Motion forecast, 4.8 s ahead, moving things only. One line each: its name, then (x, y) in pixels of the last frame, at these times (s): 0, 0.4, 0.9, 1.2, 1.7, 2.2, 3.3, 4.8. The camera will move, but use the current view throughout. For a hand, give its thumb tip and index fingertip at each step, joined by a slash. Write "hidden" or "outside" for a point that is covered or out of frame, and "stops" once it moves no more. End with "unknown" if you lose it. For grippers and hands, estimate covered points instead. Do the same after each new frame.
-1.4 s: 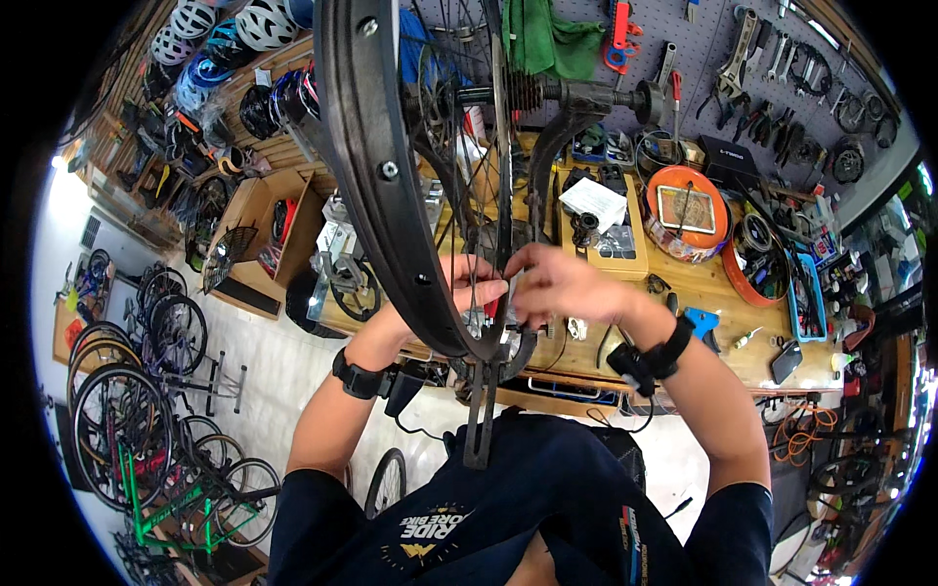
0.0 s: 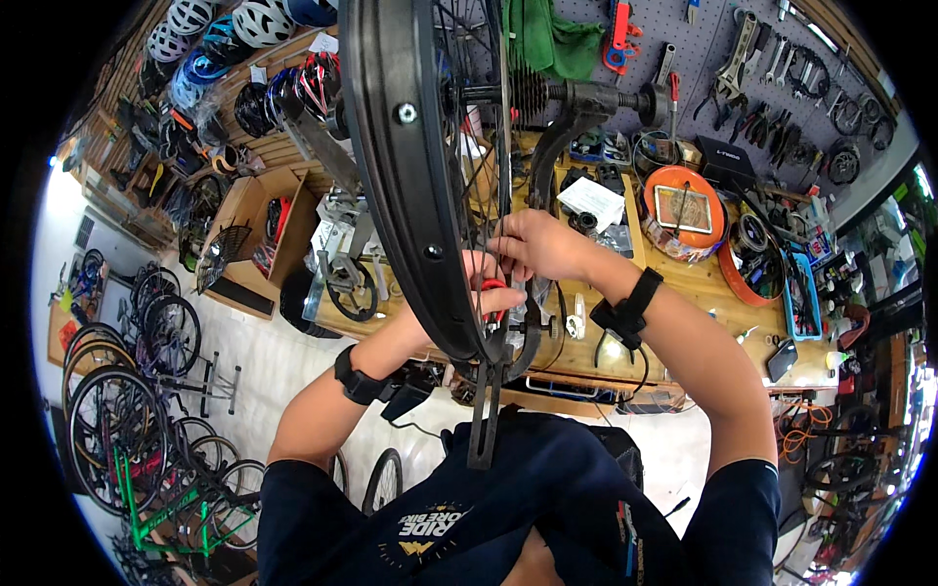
left hand: (522, 299)/(502, 301) (526, 288)/(509, 267) (502, 298)/(508, 294) (524, 297)/(487, 287) (517, 303)/(530, 279) (528, 284)/(510, 303) (499, 291)/(502, 293) (491, 292)/(498, 293)

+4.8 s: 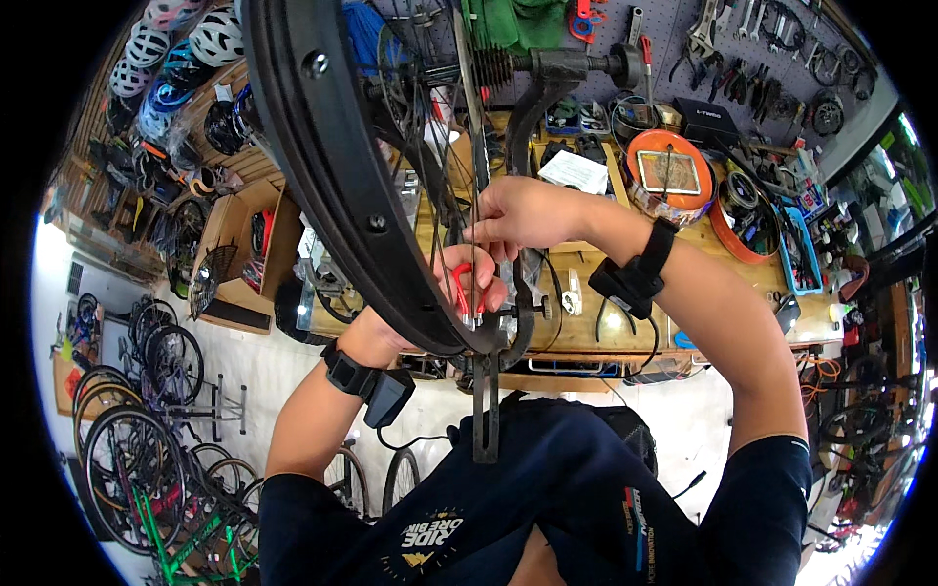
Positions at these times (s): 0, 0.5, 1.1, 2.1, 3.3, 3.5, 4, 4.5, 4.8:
red spoke wrench: (463, 289) (480, 270) (486, 264) (509, 268) (538, 256) (542, 255) (554, 256) (509, 286) (488, 283)
black bicycle wheel: (387, 149) (396, 152) (402, 157) (386, 146) (383, 153) (376, 149) (366, 148) stops
left hand: (474, 278)/(482, 279) (513, 277)/(477, 285) (509, 274)/(477, 287) (475, 229)/(475, 228) (363, 48)/(419, 82) (441, 193)/(441, 195) (477, 229)/(475, 223) (450, 224)/(460, 212) (454, 225)/(464, 216)
right hand: (469, 234)/(492, 248) (476, 221)/(496, 232) (478, 223)/(505, 239) (516, 265)/(511, 259) (541, 248)/(527, 240) (545, 247)/(533, 240) (558, 247)/(546, 240) (515, 279)/(506, 269) (492, 276)/(486, 267)

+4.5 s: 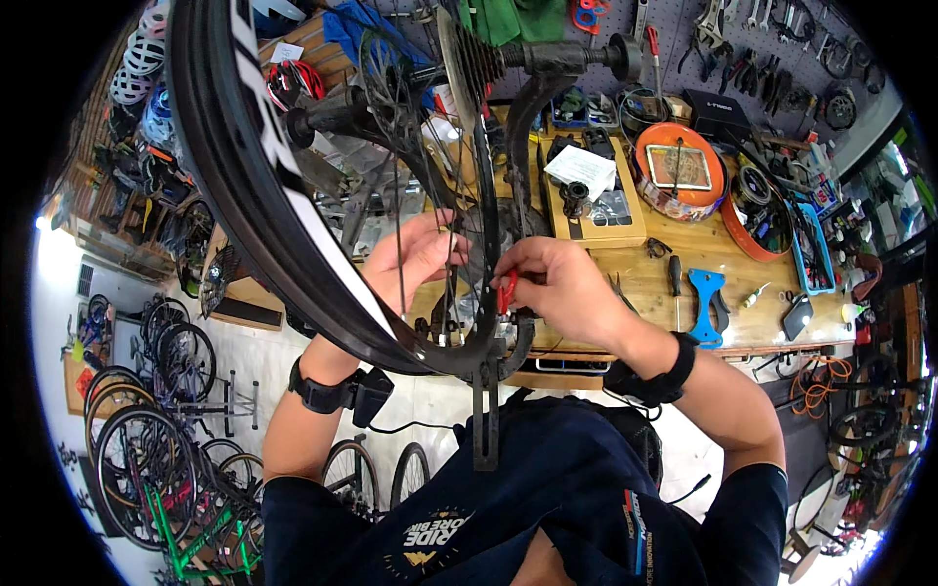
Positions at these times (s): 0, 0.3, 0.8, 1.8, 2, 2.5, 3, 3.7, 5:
red spoke wrench: (507, 292) (486, 289) (488, 280) (477, 292) (481, 288) (477, 290) (479, 292) (477, 299) (463, 303)
black bicycle wheel: (352, 154) (354, 155) (358, 160) (382, 156) (388, 158) (400, 131) (384, 119) (393, 98) (384, 159)
left hand: (442, 232)/(456, 217) (447, 232)/(460, 221) (454, 247)/(459, 217) (457, 248)/(461, 223) (459, 251)/(462, 222) (455, 256)/(452, 238) (491, 293)/(468, 313) (469, 293)/(497, 275) (455, 294)/(489, 283)
right hand: (513, 284)/(504, 275) (489, 282)/(483, 273) (498, 268)/(492, 258) (462, 312)/(477, 291) (462, 315)/(463, 308) (474, 309)/(472, 308) (499, 323)/(499, 291) (458, 258)/(462, 247) (464, 250)/(461, 247)

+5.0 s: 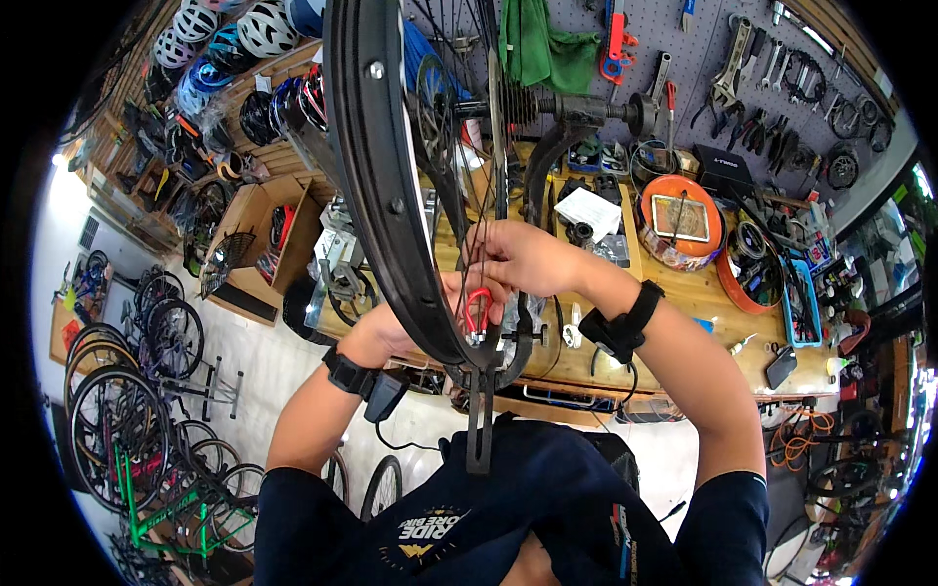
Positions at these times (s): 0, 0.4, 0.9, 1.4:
red spoke wrench: (476, 312) (487, 296) (487, 298) (475, 309)
left hand: (472, 302)/(500, 298) (525, 307)/(496, 302) (514, 315)/(505, 298) (475, 303)/(501, 295)

